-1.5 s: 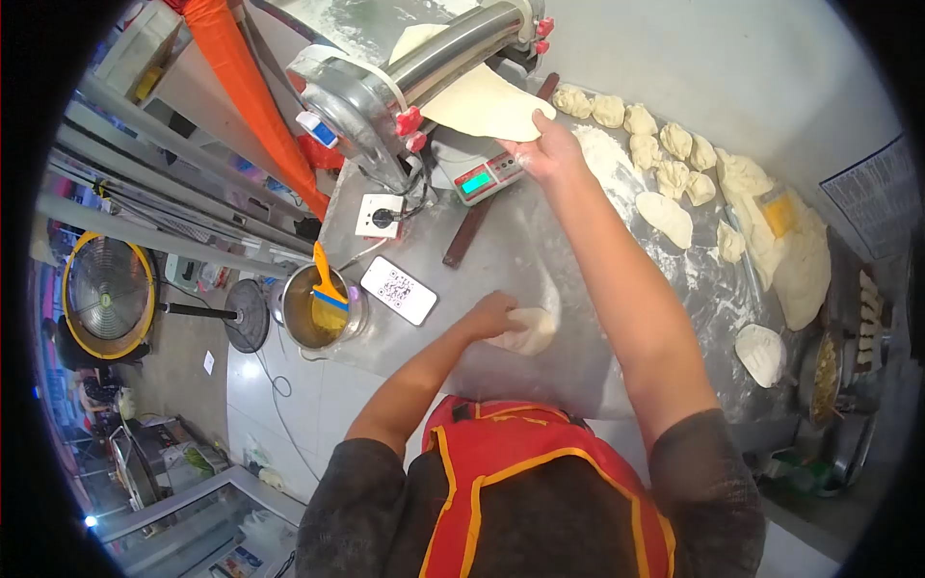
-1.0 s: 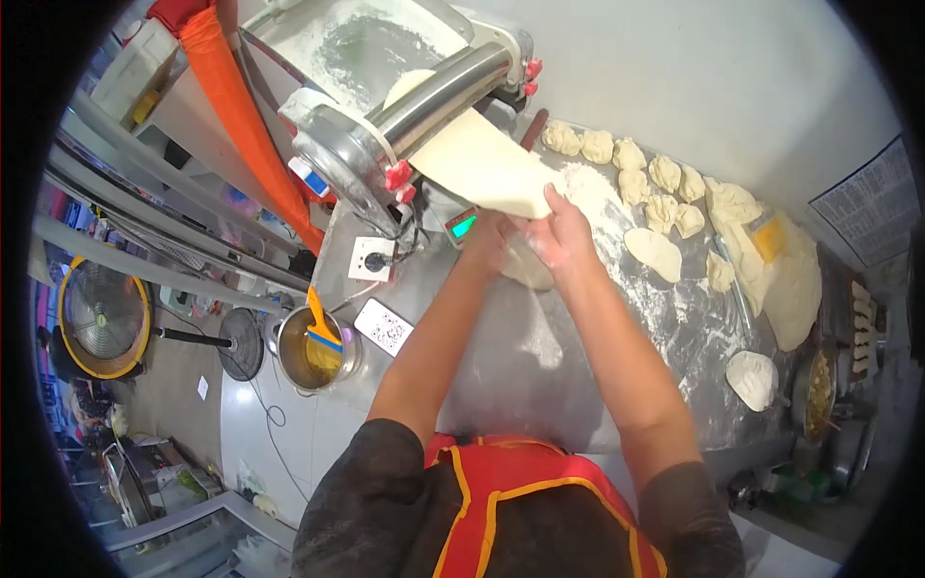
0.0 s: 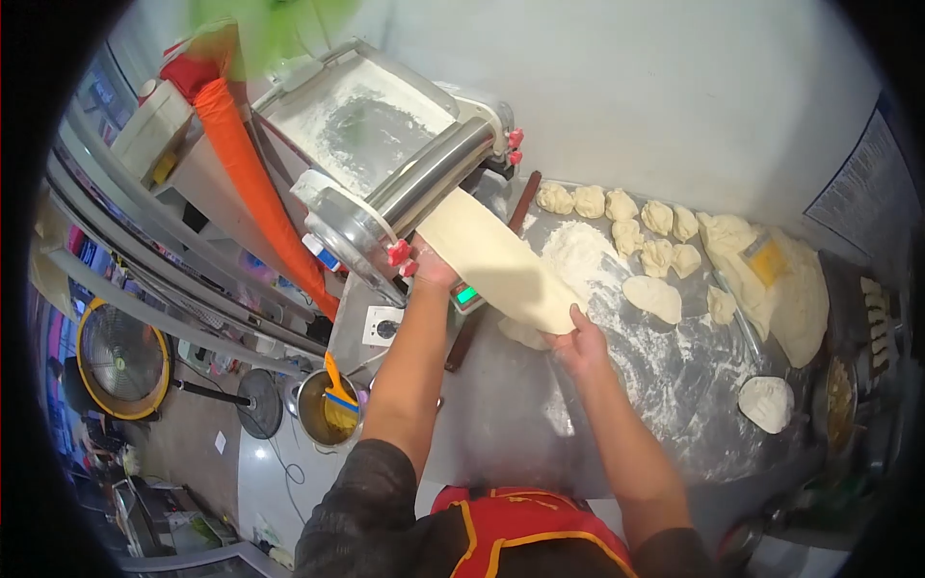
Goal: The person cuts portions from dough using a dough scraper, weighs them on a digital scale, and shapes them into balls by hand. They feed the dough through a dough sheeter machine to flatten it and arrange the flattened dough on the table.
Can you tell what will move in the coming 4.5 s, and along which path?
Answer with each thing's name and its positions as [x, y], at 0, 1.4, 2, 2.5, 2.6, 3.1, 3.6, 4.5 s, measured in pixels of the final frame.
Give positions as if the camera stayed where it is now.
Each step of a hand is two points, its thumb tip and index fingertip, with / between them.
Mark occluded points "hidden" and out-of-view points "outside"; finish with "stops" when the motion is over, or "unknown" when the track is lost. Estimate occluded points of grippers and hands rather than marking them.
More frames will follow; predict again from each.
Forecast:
flattened dough piece: [496, 260] [603, 447] [554, 447] stops
flattened dough piece: [523, 332] [523, 332] [527, 327] [573, 310] [542, 238] [391, 140] [395, 150] [410, 155]
left hand: [443, 221]/[468, 204] [536, 440]/[537, 435] [506, 366]/[505, 363] [543, 286]/[559, 284] [517, 222]/[532, 217] [383, 145]/[369, 128] [396, 150]/[390, 133] [405, 150]/[399, 142]
right hand: [575, 305]/[562, 298] [664, 460]/[668, 452] [545, 333]/[554, 313] [572, 312]/[582, 299] [551, 247]/[565, 227] [512, 278]/[513, 253] [452, 367]/[447, 349] [424, 326]/[417, 308]

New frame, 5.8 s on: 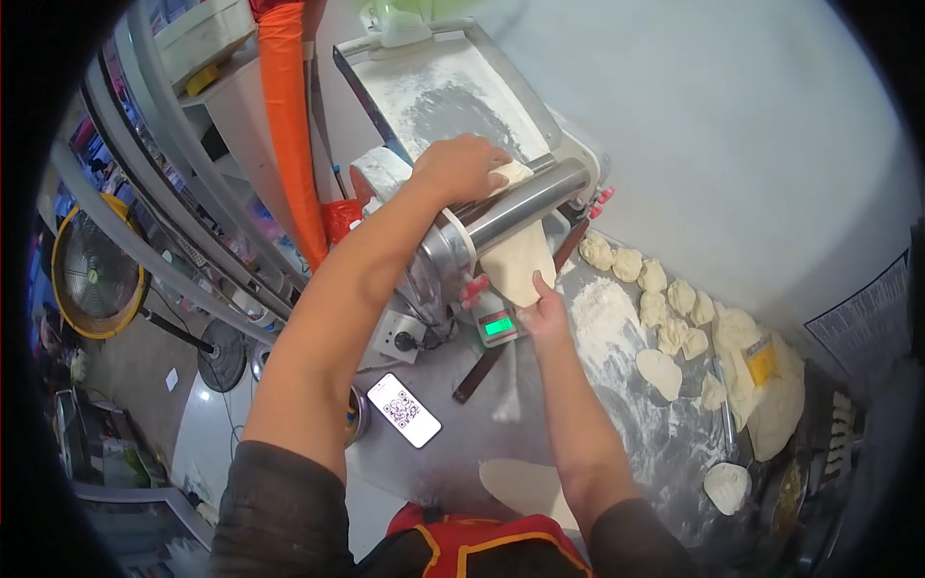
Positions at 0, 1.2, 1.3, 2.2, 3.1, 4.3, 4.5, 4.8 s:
flattened dough piece: [517, 257] [560, 292] [562, 295] [540, 329] [583, 441] [560, 438] stops
flattened dough piece: [659, 373] [659, 373] [659, 373] [659, 373] [659, 373] [579, 189] [476, 140] [492, 165]
left hand: [499, 179]/[501, 161] [541, 377]/[536, 381] [542, 355]/[541, 356] [504, 239]/[534, 237] [520, 414]/[520, 408] [552, 176]/[525, 143] [464, 100]/[442, 67] [476, 172]/[481, 149]
right hand: [535, 271]/[528, 261] [606, 323]/[598, 308] [605, 330]/[600, 311] [563, 393]/[562, 375] [649, 436]/[655, 432] [633, 207]/[632, 190] [552, 191]/[560, 173] [583, 289]/[592, 265]

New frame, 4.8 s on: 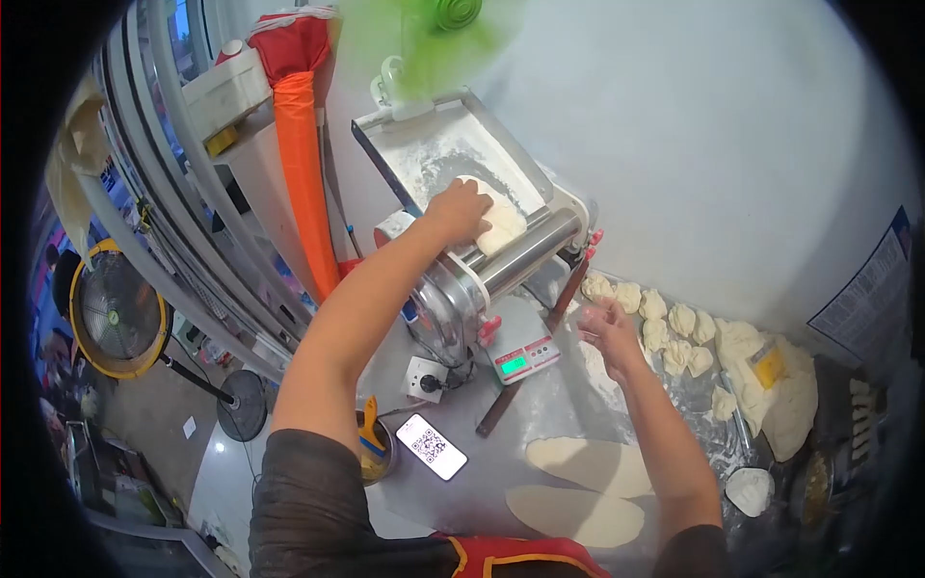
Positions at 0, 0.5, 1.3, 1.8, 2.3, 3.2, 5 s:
flattened dough piece: [496, 221] [516, 227] [531, 218] [544, 263] [554, 305] [550, 316] [604, 401]
left hand: [484, 229]/[486, 208] [488, 218]/[485, 212] [500, 227]/[498, 213] [504, 242]/[495, 218] [502, 243]/[494, 219] [505, 214]/[498, 200] [557, 362]/[575, 354]
right hand: [583, 320]/[590, 299] [554, 279]/[545, 283] [550, 271]/[540, 272] [540, 307]/[547, 281] [565, 304]/[555, 300] [584, 336]/[573, 326] [658, 429]/[644, 424]

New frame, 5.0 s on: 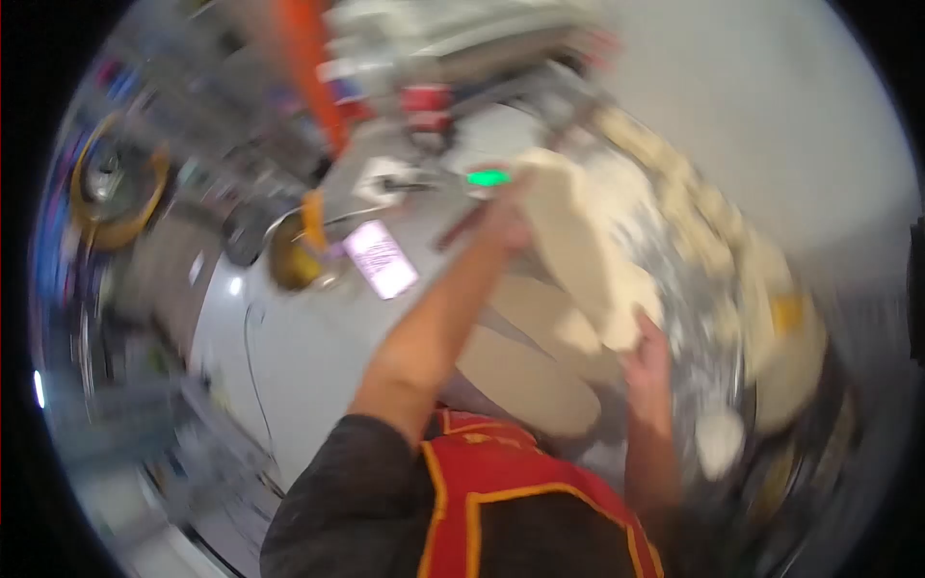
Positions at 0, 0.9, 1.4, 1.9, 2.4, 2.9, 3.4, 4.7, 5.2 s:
flattened dough piece: [585, 249] [632, 404] [628, 413] stops
dough portion: [727, 324] [727, 324] [728, 322] [630, 284] [623, 281] [627, 281] [642, 295] [506, 255] [543, 278]
left hand: [533, 178]/[559, 176] [672, 332]/[668, 329] [586, 301]/[591, 301] [629, 281]/[622, 265] [626, 277]/[632, 255] [612, 261]/[605, 240] [634, 294]/[642, 274] [502, 241]/[514, 243] [541, 263]/[550, 264]
right hand: [641, 310]/[627, 297] [631, 471]/[630, 465] [728, 327]/[743, 332] [647, 305]/[652, 286] [634, 277]/[645, 259] [651, 287]/[663, 274] [651, 303]/[662, 284] [560, 257]/[571, 229] [635, 285]/[642, 263]

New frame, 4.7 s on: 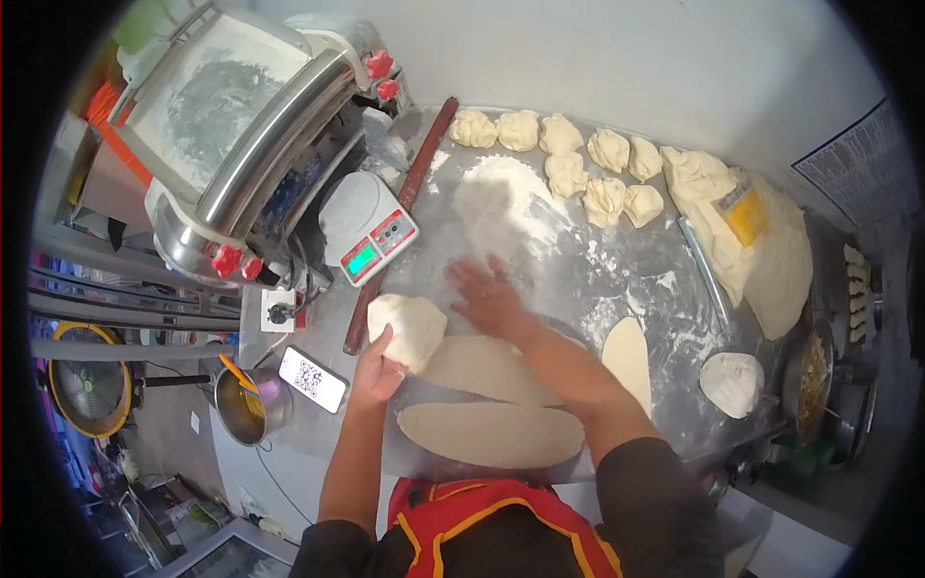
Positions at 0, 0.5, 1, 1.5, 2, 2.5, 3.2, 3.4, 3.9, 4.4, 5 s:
dough portion: [406, 329] [451, 337] [306, 131] [239, 115] [229, 126] [235, 125] [242, 127] [244, 126] [331, 186] [325, 189] [355, 196]
left hand: [389, 326]/[406, 316] [432, 332]/[448, 321] [277, 121]/[295, 107] [230, 124]/[215, 104] [225, 135]/[221, 119] [236, 140]/[236, 126] [244, 136]/[239, 121] [247, 136]/[236, 128] [247, 138]/[237, 134] [229, 142]/[227, 138] [190, 118]/[190, 103]
right hand: [463, 301]/[461, 267] [556, 288]/[554, 259] [574, 295]/[581, 260] [455, 302]/[465, 256] [350, 143]/[332, 155] [351, 136]/[342, 136] [358, 143]/[365, 133] [362, 151]/[365, 145] [368, 167]/[358, 171] [384, 194]/[375, 185] [411, 224]/[408, 211]

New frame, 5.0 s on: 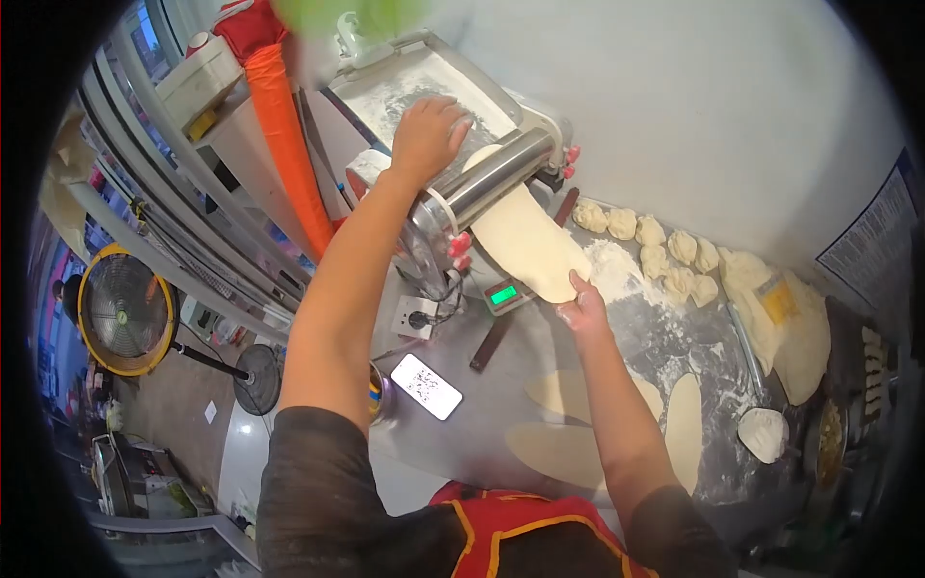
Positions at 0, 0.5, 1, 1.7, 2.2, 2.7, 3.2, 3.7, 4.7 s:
dough portion: [529, 240] [544, 249] [549, 264] [624, 343] stops
left hand: [471, 127]/[466, 116] [549, 276]/[560, 272] [495, 206]/[523, 199] [579, 324]/[586, 320] [602, 350]/[590, 323] [585, 330]/[634, 343] [613, 348]/[639, 372] [569, 380]/[563, 373] [595, 395]/[582, 370]
right hand: [572, 269]/[564, 261] [600, 278]/[594, 269] [601, 305]/[594, 294] [675, 342]/[674, 337] [636, 353]/[649, 330] [624, 368]/[627, 345] [623, 356]/[618, 359] [629, 340]/[634, 347] [609, 396]/[610, 376]

